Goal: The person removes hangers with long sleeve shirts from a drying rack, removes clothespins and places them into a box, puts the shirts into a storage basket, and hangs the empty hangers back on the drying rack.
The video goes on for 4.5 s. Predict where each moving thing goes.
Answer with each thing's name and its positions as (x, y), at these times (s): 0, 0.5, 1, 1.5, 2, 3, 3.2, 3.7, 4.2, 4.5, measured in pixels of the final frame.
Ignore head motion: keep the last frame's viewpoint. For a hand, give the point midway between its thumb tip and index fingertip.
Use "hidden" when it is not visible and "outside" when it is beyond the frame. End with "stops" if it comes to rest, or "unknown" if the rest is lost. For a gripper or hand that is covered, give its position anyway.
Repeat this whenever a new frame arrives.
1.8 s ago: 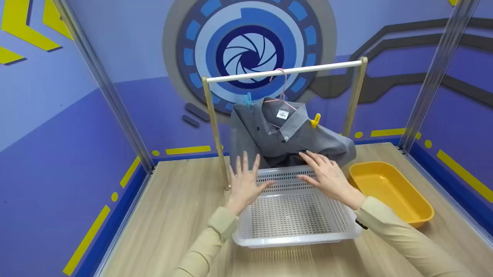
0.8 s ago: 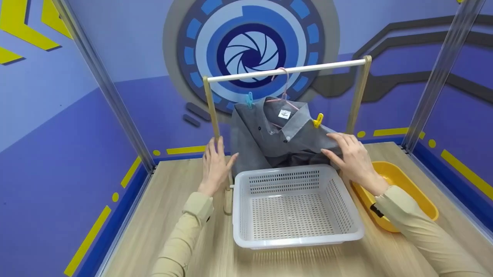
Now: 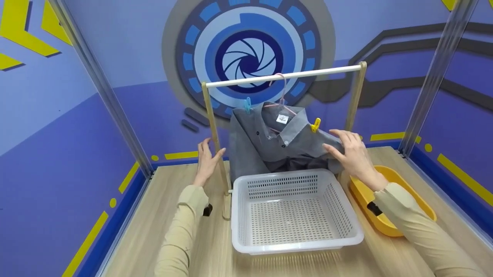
yellow clothespin: (316, 125) (316, 125) (316, 125) (316, 125) (316, 125) (313, 126) (314, 127) (316, 126) (319, 121) (324, 118)

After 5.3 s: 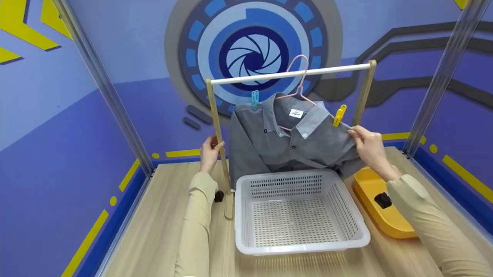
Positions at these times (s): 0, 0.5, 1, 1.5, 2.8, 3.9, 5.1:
gray long sleeve shirt: (293, 142) (296, 145) (298, 147) (299, 148) (303, 155) (305, 166) (305, 174)
pink hanger: (299, 92) (302, 96) (304, 97) (304, 100) (304, 106) (297, 130) (296, 139)
yellow clothespin: (340, 115) (344, 118) (347, 118) (349, 119) (351, 122) (347, 137) (344, 146)
light blue clothespin: (255, 100) (255, 105) (255, 107) (254, 112) (252, 122) (249, 156) (251, 163)
right hand: (351, 136) (355, 138) (360, 138) (361, 139) (366, 142) (370, 155) (364, 163)

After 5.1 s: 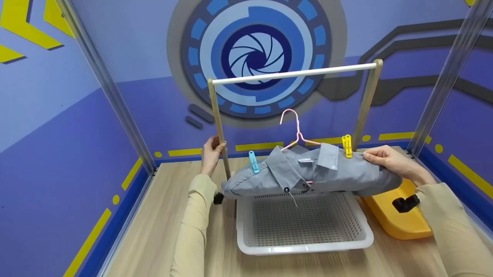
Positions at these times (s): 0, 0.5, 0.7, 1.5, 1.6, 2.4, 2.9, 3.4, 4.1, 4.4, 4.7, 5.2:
gray long sleeve shirt: (308, 174) (307, 179) (306, 182) (301, 186) (301, 186) (299, 190) (299, 190) (298, 189) (296, 190) stops
pink hanger: (299, 138) (298, 143) (296, 147) (295, 153) (295, 153) (293, 159) (292, 159) (292, 159) (290, 161) (289, 163) (291, 165) (292, 167)
yellow clothespin: (347, 146) (345, 151) (342, 154) (338, 163) (337, 163) (336, 169) (335, 168) (335, 169) (333, 169) (332, 171) (333, 174) (334, 177)
light blue clothespin: (253, 162) (254, 167) (254, 173) (253, 175) (253, 175) (252, 180) (251, 181) (251, 181) (249, 184) (249, 186) (250, 188) (250, 191)
left hand: (228, 142) (227, 142) (227, 142) (227, 142) (227, 142) (228, 143) (226, 144) (228, 167) (248, 195) (248, 197) stops
right hand: (368, 163) (365, 168) (362, 170) (355, 178) (355, 179) (353, 185) (352, 184) (350, 183) (348, 183) (348, 185) (348, 188) (349, 191)

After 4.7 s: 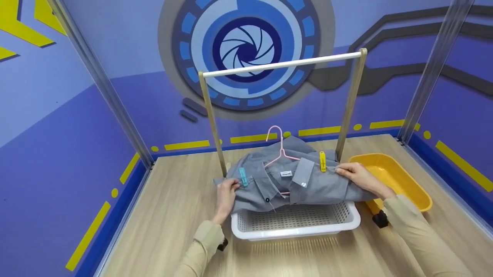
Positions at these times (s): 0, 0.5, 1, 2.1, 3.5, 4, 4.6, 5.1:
right hand: (337, 174) (338, 177) (337, 175) (329, 161) (328, 165) (330, 164) (329, 161) (332, 159)

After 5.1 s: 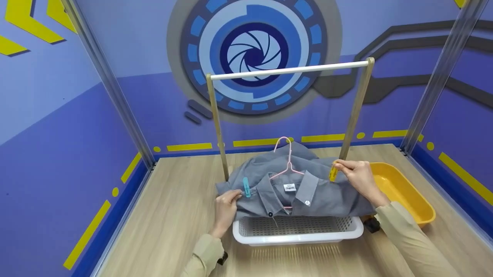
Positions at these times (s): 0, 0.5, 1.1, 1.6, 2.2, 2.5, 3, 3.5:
yellow clothespin: (334, 172) (338, 165) (348, 162) (361, 163) (369, 167) (371, 170) (376, 176) (382, 187)
right hand: (336, 167) (341, 163) (352, 161) (363, 161) (368, 166) (368, 171) (375, 174) (380, 186)

